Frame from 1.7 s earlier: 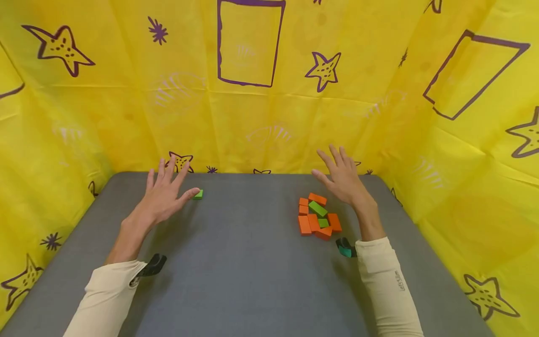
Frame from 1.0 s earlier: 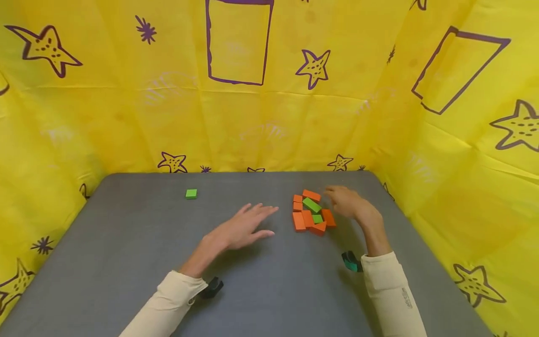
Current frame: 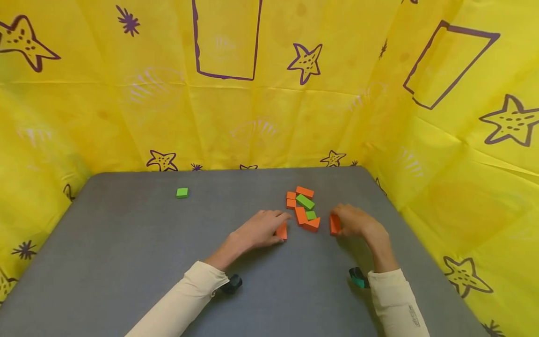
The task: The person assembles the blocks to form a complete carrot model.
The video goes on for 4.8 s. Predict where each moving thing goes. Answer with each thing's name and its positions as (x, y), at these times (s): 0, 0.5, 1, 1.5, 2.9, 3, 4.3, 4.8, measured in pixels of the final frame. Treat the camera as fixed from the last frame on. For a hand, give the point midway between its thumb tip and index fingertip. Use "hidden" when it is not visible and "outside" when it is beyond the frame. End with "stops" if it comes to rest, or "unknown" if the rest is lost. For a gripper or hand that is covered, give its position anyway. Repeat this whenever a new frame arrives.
orange rectangular block: (282, 230) (238, 228) (231, 238) stops
orange rectangular block: (335, 224) (285, 219) (247, 237) stops
orange rectangular block: (301, 215) (301, 215) (301, 215) (301, 215) hidden hidden (256, 238) (256, 239)
left hand: (284, 231) (239, 230) (231, 241) (235, 240) (236, 255) stops
right hand: (332, 228) (282, 223) (240, 242) (237, 243) (291, 220) (289, 222) (243, 242) (241, 241)

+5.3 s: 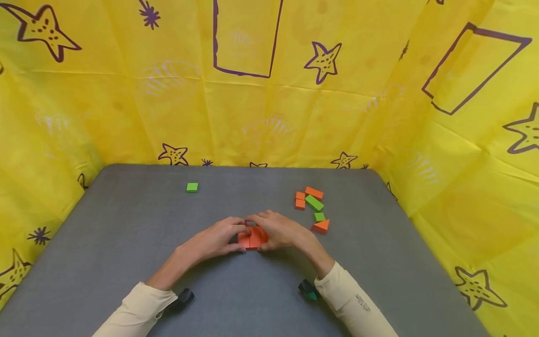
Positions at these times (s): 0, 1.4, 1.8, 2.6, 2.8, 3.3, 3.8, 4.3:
small orange square block: (300, 204) (300, 204) (298, 207) (293, 212) (292, 212) (286, 220) (260, 250) (251, 253)
right hand: (247, 237) (248, 238) (273, 207) (288, 213) (290, 215) (284, 225) (257, 256) (247, 259)

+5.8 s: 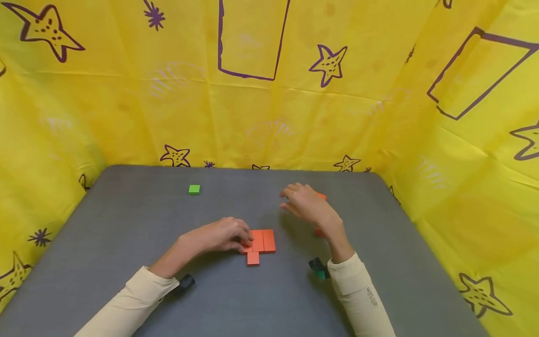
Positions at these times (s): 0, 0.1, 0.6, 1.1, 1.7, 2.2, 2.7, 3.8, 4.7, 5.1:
small orange square block: hidden hidden (297, 211) (296, 214) (287, 230) (267, 256) stops
orange rectangular block: (322, 196) (322, 196) (322, 196) (322, 196) (322, 196) (322, 196) (322, 196) (322, 196) (328, 201) (331, 200)
right hand: (279, 206) (287, 200) (288, 209) (292, 219) (285, 233) (267, 258) (262, 261) (286, 240) (327, 205) (332, 203)

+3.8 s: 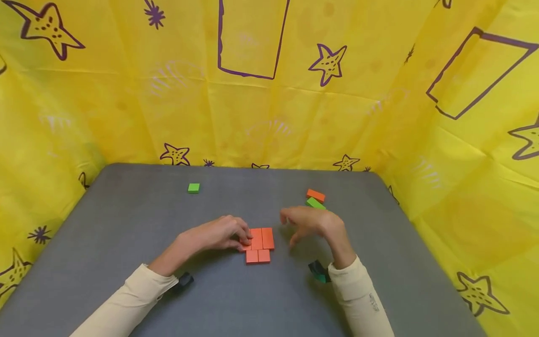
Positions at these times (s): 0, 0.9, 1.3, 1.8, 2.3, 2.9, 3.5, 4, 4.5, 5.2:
orange rectangular block: (316, 195) (327, 200) (330, 199) (294, 223) (256, 269) stops
right hand: (284, 238) (326, 203) (331, 202) (295, 225) (257, 270) (250, 271) (252, 276) (257, 261) (318, 231) (317, 231)

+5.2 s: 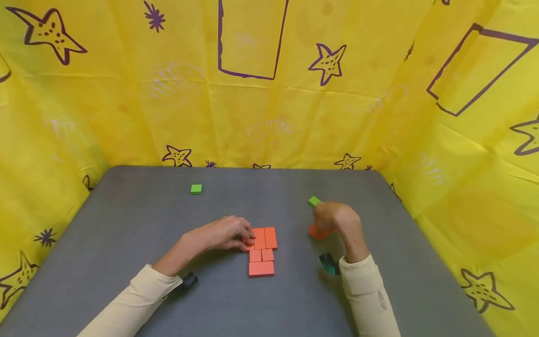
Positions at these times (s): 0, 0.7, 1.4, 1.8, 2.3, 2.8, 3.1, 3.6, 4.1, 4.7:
orange triangular block: (318, 231) (260, 278) (255, 278) (262, 279) stops
green rectangular block: (315, 201) (315, 201) (315, 201) (315, 201) (315, 201) (319, 204) (317, 202) (315, 202) (304, 196) (261, 219)
right hand: (319, 230) (264, 278) (258, 285) (258, 270) (302, 200) (312, 203) (315, 206) (316, 205) (303, 197) (260, 220)

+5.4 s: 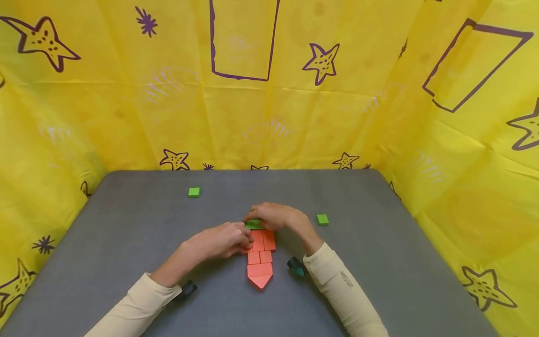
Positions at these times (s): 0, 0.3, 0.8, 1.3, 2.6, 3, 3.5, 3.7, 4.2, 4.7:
small green square block: (323, 219) (323, 219) (323, 219) (319, 219) (269, 216) stops
left hand: (244, 256) (244, 256) (244, 256) (243, 256) (243, 256) (242, 256) (242, 256) (242, 257) (243, 256) (218, 209)
right hand: (247, 225) (247, 225) (262, 216) (321, 224) (264, 220) (263, 220) (262, 219) (266, 228) (271, 238) (270, 237)

